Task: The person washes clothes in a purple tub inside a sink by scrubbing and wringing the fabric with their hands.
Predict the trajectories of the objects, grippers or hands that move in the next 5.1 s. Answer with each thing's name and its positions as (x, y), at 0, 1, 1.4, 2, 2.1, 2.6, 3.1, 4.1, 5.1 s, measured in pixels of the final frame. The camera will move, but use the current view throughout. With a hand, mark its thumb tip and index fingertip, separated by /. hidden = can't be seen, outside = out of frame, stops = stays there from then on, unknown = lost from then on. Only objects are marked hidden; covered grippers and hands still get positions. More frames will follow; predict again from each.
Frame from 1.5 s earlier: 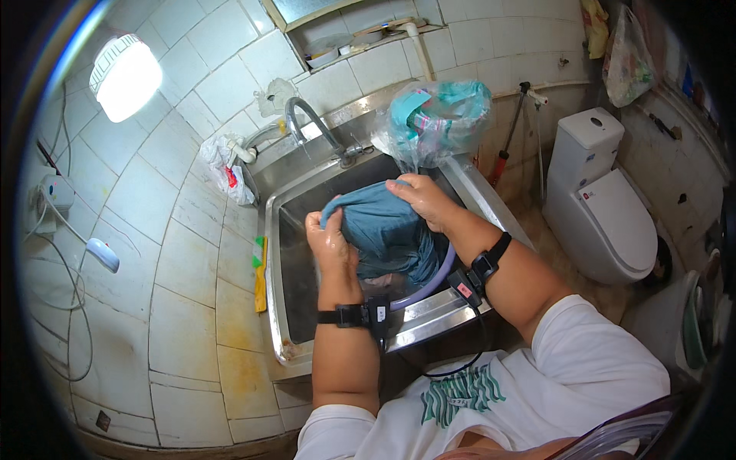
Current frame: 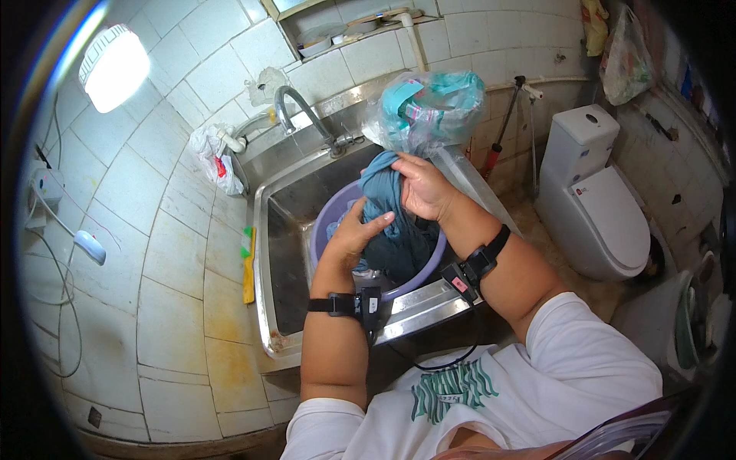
teal blue shirt with cartoon print: (393, 216) (377, 234) (388, 231) (387, 234) (392, 239) (390, 232) (394, 237) (397, 233) (385, 242)
left hand: (386, 212)/(383, 205) (347, 200)/(351, 193) (358, 197)/(386, 195) (363, 197)/(385, 199) (363, 199)/(385, 199) (369, 197)/(387, 197) (362, 191)/(381, 189) (371, 193)/(386, 194) (350, 199)/(370, 198)
right hand: (394, 158)/(374, 161) (357, 242)/(354, 229) (367, 201)/(381, 203) (348, 234)/(365, 232) (356, 203)/(371, 210) (362, 194)/(376, 201) (368, 191)/(380, 198) (372, 189)/(383, 198) (352, 208)/(362, 210)

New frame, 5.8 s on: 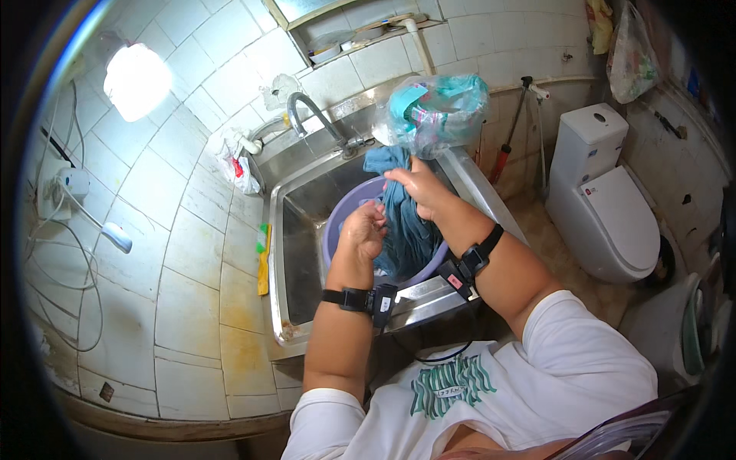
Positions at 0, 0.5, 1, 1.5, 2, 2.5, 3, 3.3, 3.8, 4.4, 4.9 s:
teal blue shirt with cartoon print: (401, 219) (407, 189) (369, 187) (381, 184) (387, 201) (389, 207) (385, 217) (389, 222) (383, 215) (384, 216) (375, 220)
left hand: (374, 210)/(372, 197) (435, 241)/(415, 230) (315, 170)/(315, 156) (349, 168)/(345, 161) (389, 263)/(400, 257) (366, 239)/(369, 233) (356, 221)/(362, 220) (381, 242)/(393, 230) (410, 269)/(426, 266) (368, 193)/(371, 187) (347, 203)/(364, 197)
right hand: (388, 174)/(388, 166) (405, 149)/(404, 147) (399, 151)/(398, 148) (416, 147)/(419, 136) (409, 162)/(417, 154) (405, 169)/(413, 161) (400, 220)/(403, 193) (411, 226)/(402, 213) (402, 188)/(398, 191) (393, 181)/(388, 187) (381, 216)/(389, 212)

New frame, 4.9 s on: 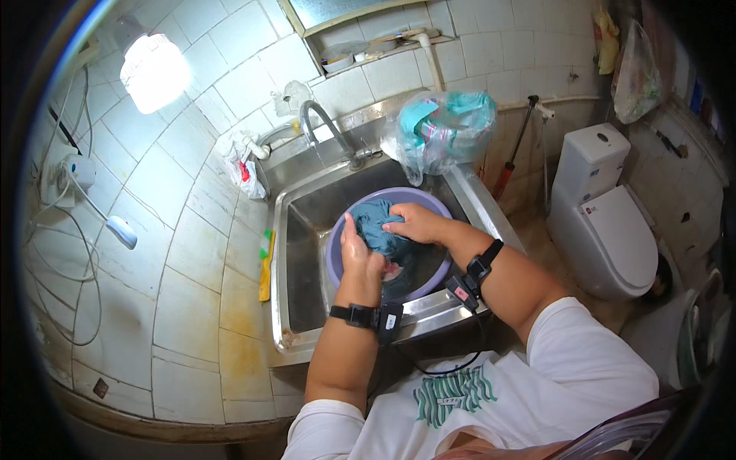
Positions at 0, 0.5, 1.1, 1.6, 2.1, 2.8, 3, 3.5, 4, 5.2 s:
teal blue shirt with cartoon print: (378, 233) (379, 231) (384, 232) (398, 231) (402, 233) (406, 233) (386, 236) (392, 239) (401, 235) (404, 216)
left hand: (351, 215)/(368, 210) (362, 219)/(378, 221) (364, 209)/(373, 210) (380, 207)/(400, 207) (389, 207)/(409, 208) (392, 207)/(413, 210) (373, 212)/(393, 211) (381, 210)/(398, 209) (386, 209)/(405, 211) (397, 228)/(404, 223)
right hand: (385, 230)/(392, 226) (378, 243)/(381, 230) (377, 225)/(385, 217) (393, 203)/(399, 213) (389, 202)/(400, 209) (399, 199)/(405, 201) (378, 223)/(383, 218) (383, 215)/(389, 215) (391, 205)/(400, 209) (413, 192)/(401, 179)

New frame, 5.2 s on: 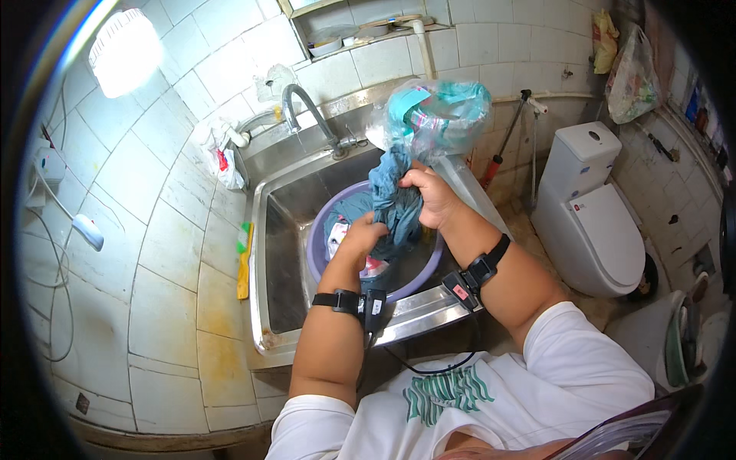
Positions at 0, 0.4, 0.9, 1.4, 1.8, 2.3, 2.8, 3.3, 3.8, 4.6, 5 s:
teal blue shirt with cartoon print: (391, 209) (380, 210) (382, 223) (390, 223) (394, 222) (395, 225) (392, 228) (390, 230) (378, 217) (380, 222) (379, 235)
left hand: (383, 222)/(390, 215) (345, 196)/(359, 184) (351, 192)/(369, 190) (365, 198)/(385, 198) (375, 203)/(398, 207) (368, 200)/(387, 202) (368, 196)/(392, 199) (366, 199)/(383, 204) (356, 218)/(341, 197) (357, 228)/(354, 211) (390, 271)/(395, 248)
right hand: (402, 184)/(390, 169) (396, 191)/(389, 177) (374, 215)/(373, 201) (383, 199)/(386, 183) (378, 195)/(383, 194) (384, 193)/(385, 188) (377, 189)/(384, 184) (383, 191)/(391, 187) (392, 193)/(385, 179) (402, 196)/(394, 191) (400, 215)/(395, 208)

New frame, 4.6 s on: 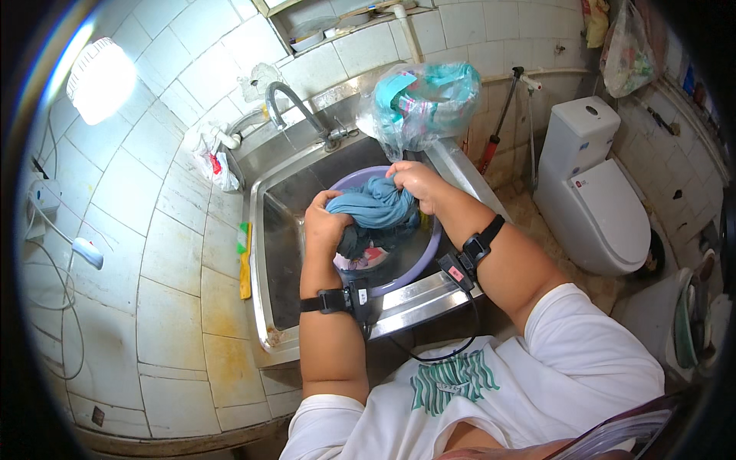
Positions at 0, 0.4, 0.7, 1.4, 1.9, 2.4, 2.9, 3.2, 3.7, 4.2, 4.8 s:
teal blue shirt with cartoon print: (375, 212) (376, 224) (375, 222) (370, 212) (377, 223) (374, 232) (376, 224) (368, 221) (386, 223) stops
left hand: (352, 220)/(348, 202) (390, 260)/(394, 236) (392, 265)/(392, 255) (343, 188)/(346, 184) (360, 190)/(366, 199) (347, 198)/(366, 196) (345, 187)/(356, 193) (341, 196)/(352, 197) (361, 185)/(381, 188) stops
right hand: (395, 183)/(387, 179) (395, 203)/(390, 196) (393, 203)/(388, 197) (404, 225)/(396, 210) (381, 197)/(371, 184) (352, 220)/(361, 213) (364, 186)/(369, 202) (356, 214)/(358, 198) (371, 187)/(382, 189) (362, 192)/(372, 191) (367, 183)/(377, 188)

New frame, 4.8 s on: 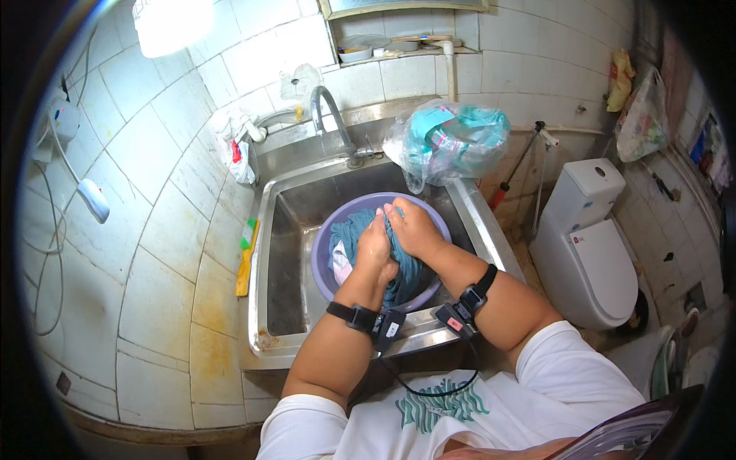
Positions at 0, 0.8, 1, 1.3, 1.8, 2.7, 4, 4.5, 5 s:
teal blue shirt with cartoon print: (397, 253) (391, 246) (394, 236) (389, 236) (379, 247) (374, 242) (401, 245) (387, 252) (379, 244)
left hand: (376, 210)/(391, 213) (386, 217)/(376, 214) (385, 221)/(389, 228) (366, 201)/(391, 202) (363, 212)/(362, 210) (368, 222)/(379, 219) (394, 209)/(397, 209) (370, 213)/(393, 216) (374, 220)/(389, 221)
right hand: (387, 208)/(394, 214) (390, 219)/(387, 214) (405, 200)/(404, 194) (400, 201)/(393, 194) (375, 234)/(377, 215) (362, 251)/(371, 235) (404, 193)/(395, 203) (378, 218)/(392, 216) (375, 228)/(388, 222)

